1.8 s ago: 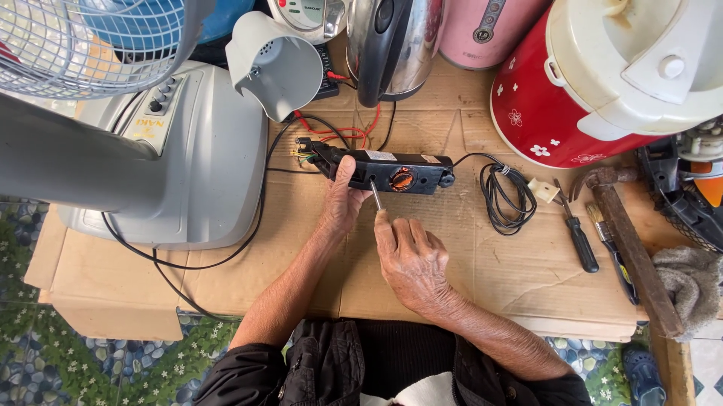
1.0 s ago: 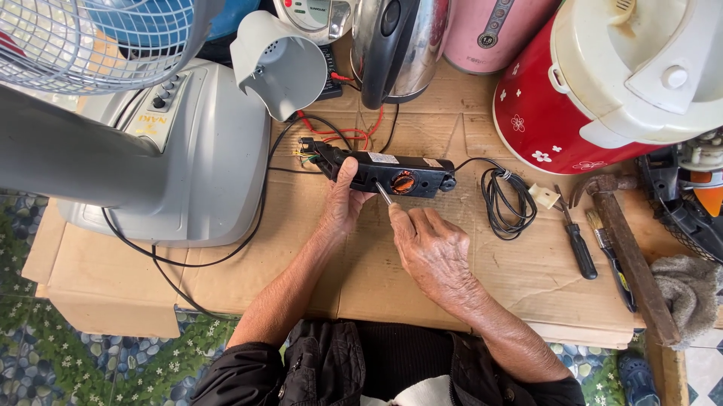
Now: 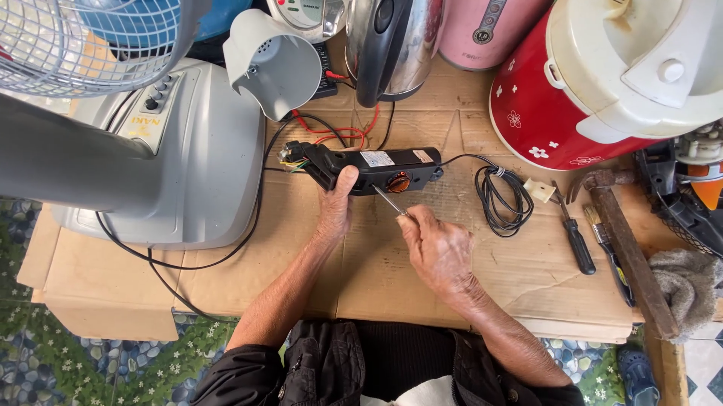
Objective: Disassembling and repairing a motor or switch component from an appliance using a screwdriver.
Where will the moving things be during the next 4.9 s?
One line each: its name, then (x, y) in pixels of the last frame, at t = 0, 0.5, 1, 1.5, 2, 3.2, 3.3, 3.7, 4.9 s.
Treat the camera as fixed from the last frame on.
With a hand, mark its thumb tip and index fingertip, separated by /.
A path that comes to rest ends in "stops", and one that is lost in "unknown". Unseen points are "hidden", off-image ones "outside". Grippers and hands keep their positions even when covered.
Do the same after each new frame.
screwdriver with long silver shaft: (401, 212) (400, 202) (402, 200) (397, 201) (403, 200) (397, 200) (396, 200) (385, 190) (407, 194)
left hand: (359, 162)/(344, 146) (350, 156)/(344, 152) (346, 150)/(350, 152) (349, 153)/(352, 154) (358, 159)/(343, 148) (356, 161)/(341, 151) (358, 157)/(348, 152) (352, 155)/(352, 160) (358, 161)/(346, 154)
right hand: (403, 219)/(409, 220) (400, 207)/(404, 206) (402, 206)/(408, 203) (397, 209)/(407, 205) (400, 204)/(414, 209) (400, 211)/(405, 196) (403, 211)/(407, 197) (406, 204)/(400, 186) (406, 202)/(417, 200)

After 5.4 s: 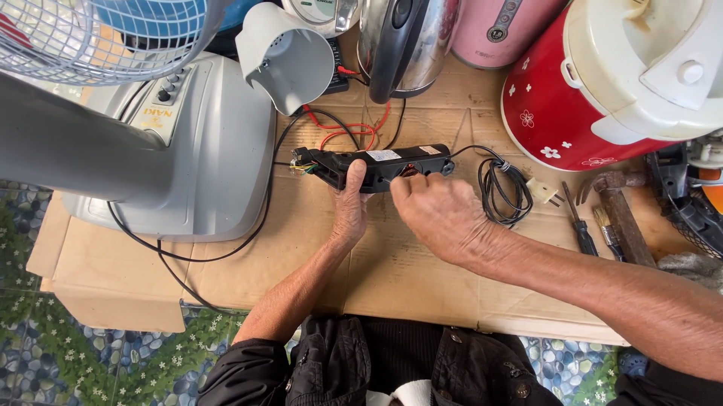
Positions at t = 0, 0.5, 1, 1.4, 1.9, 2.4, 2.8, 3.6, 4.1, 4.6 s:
screwdriver with long silver shaft: (394, 184) (394, 183) (427, 189) (414, 205) (411, 203) (410, 190) (410, 188) (402, 193) (418, 202) (408, 194)
left hand: (364, 157)/(355, 152) (356, 151)/(357, 155) (349, 151)/(356, 156) (351, 151)/(356, 153) (359, 153)/(360, 153) (354, 151)/(358, 151) (358, 154)/(360, 154) (360, 154)/(363, 155) (374, 165)/(363, 160) (365, 158)/(361, 159)
right hand: (413, 203)/(409, 193) (417, 193)/(412, 186) (422, 198)/(427, 190) (416, 215)/(425, 216) (415, 207)/(424, 222) (415, 193)/(427, 212) (417, 187)/(432, 208) (417, 209)/(424, 210) (425, 204)/(418, 220) (416, 212)/(424, 207)

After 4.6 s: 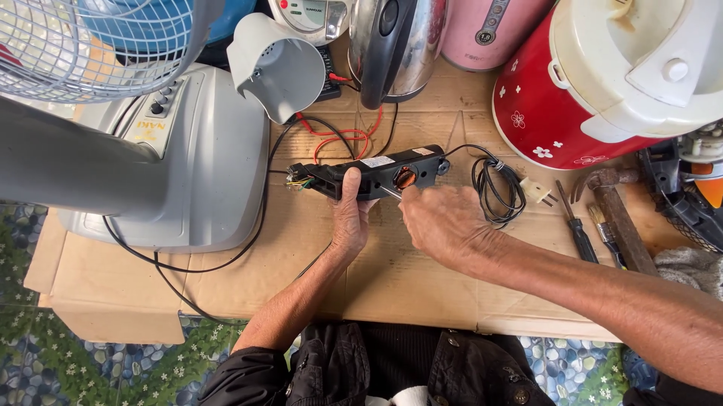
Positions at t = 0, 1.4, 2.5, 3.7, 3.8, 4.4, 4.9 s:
screwdriver with long silver shaft: (401, 197) (405, 190) (394, 199) (403, 214) stops
left hand: (357, 163)/(354, 164) (354, 163)/(354, 164) (357, 163)/(356, 164) (343, 156)/(352, 157) (344, 156)/(352, 157) (349, 157)/(355, 155) (356, 163)/(346, 153)
right hand: (410, 215)/(418, 209) (427, 202)/(426, 186) (416, 216)/(408, 198) (405, 225)/(408, 215) (405, 225)/(406, 213) (407, 221)/(402, 210) (408, 217)/(405, 203)

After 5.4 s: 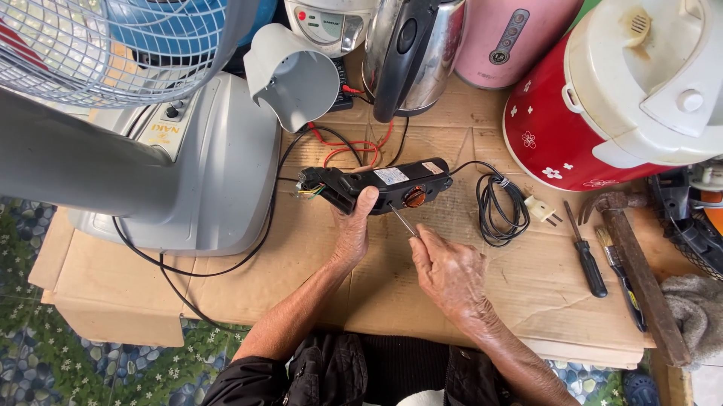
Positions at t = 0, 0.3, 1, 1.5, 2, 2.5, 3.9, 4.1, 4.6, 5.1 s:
screwdriver with long silver shaft: (413, 232) (405, 224) (452, 237) (462, 238) (458, 236) (453, 220) (451, 212) (459, 215) (446, 210) (461, 212)
left hand: (376, 181)/(356, 165) (365, 172)/(361, 172) (338, 171)/(363, 168) (337, 176)/(352, 169) (345, 172)/(349, 170) (341, 171)/(343, 173) (353, 169)/(351, 171) (360, 174)/(355, 175) stops
right hand: (414, 242)/(419, 229) (408, 234)/(409, 219) (447, 246)/(454, 237) (457, 239)/(464, 232) (456, 237)/(466, 240) (458, 227)/(468, 224) (454, 218)/(463, 218) (463, 218)/(469, 230) (465, 227)/(463, 212) (458, 224)/(462, 232)

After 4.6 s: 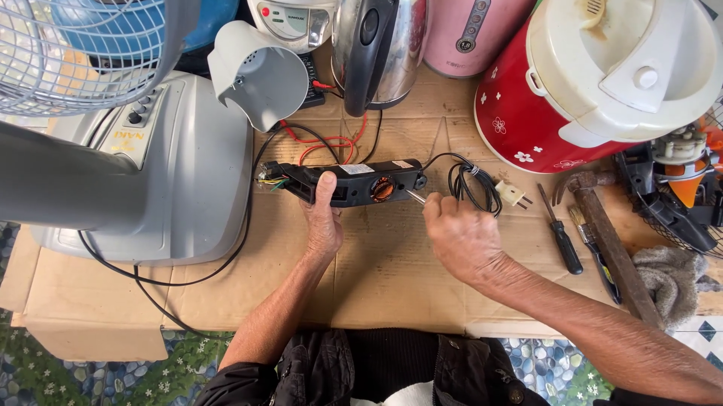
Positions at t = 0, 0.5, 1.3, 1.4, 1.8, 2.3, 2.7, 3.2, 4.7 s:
screwdriver with long silver shaft: (425, 201) (440, 202) (425, 196) (425, 194) (422, 197) (424, 193) (412, 192) (409, 187) (422, 193)
left hand: (331, 165)/(328, 170) (335, 167)/(330, 173) (325, 163)/(323, 165) (324, 162)/(323, 165) (321, 159)/(325, 164) stops
right hand: (444, 216)/(442, 202) (438, 214)/(443, 222) (436, 211)/(440, 203) (435, 207)/(440, 206) (441, 222)/(431, 198) (434, 212)/(441, 209) (430, 205)/(426, 191) (426, 203)/(425, 197) (427, 195)/(435, 207)

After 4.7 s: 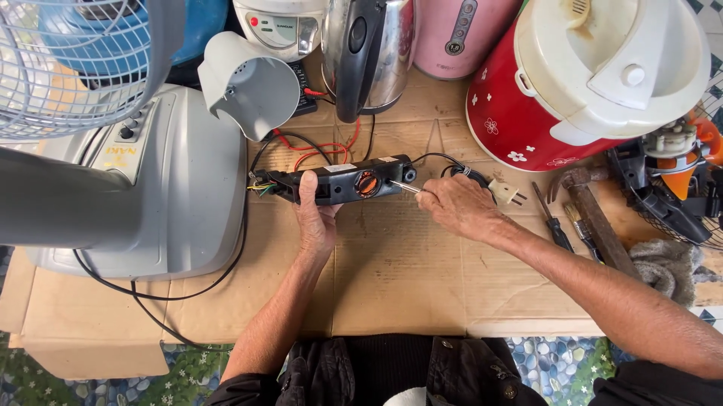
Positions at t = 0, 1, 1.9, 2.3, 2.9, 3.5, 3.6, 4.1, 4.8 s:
black switch housing with orange dial: (340, 184) (333, 180) (337, 181) (341, 184) (343, 185) (348, 184) (348, 184) (351, 187) (354, 188)
screwdriver with long silver shaft: (418, 192) (430, 204) (428, 211) (414, 208) (406, 229) (383, 216) (381, 216) (375, 216) (367, 209)
left hand: (311, 163)/(316, 165) (286, 167)/(308, 165) (294, 170)/(310, 168) (302, 172)/(310, 166) (309, 168)/(314, 169) (316, 171)/(318, 170) (319, 170)/(319, 169) (326, 170)/(326, 169) (329, 171)/(333, 175)
right hand: (423, 194)/(431, 205) (435, 214)/(439, 201) (425, 218)/(435, 214) (420, 218)/(431, 219) (405, 239)/(411, 233) (383, 226)/(393, 219) (381, 227)/(392, 220) (382, 228)/(393, 235) (384, 226)/(382, 217)

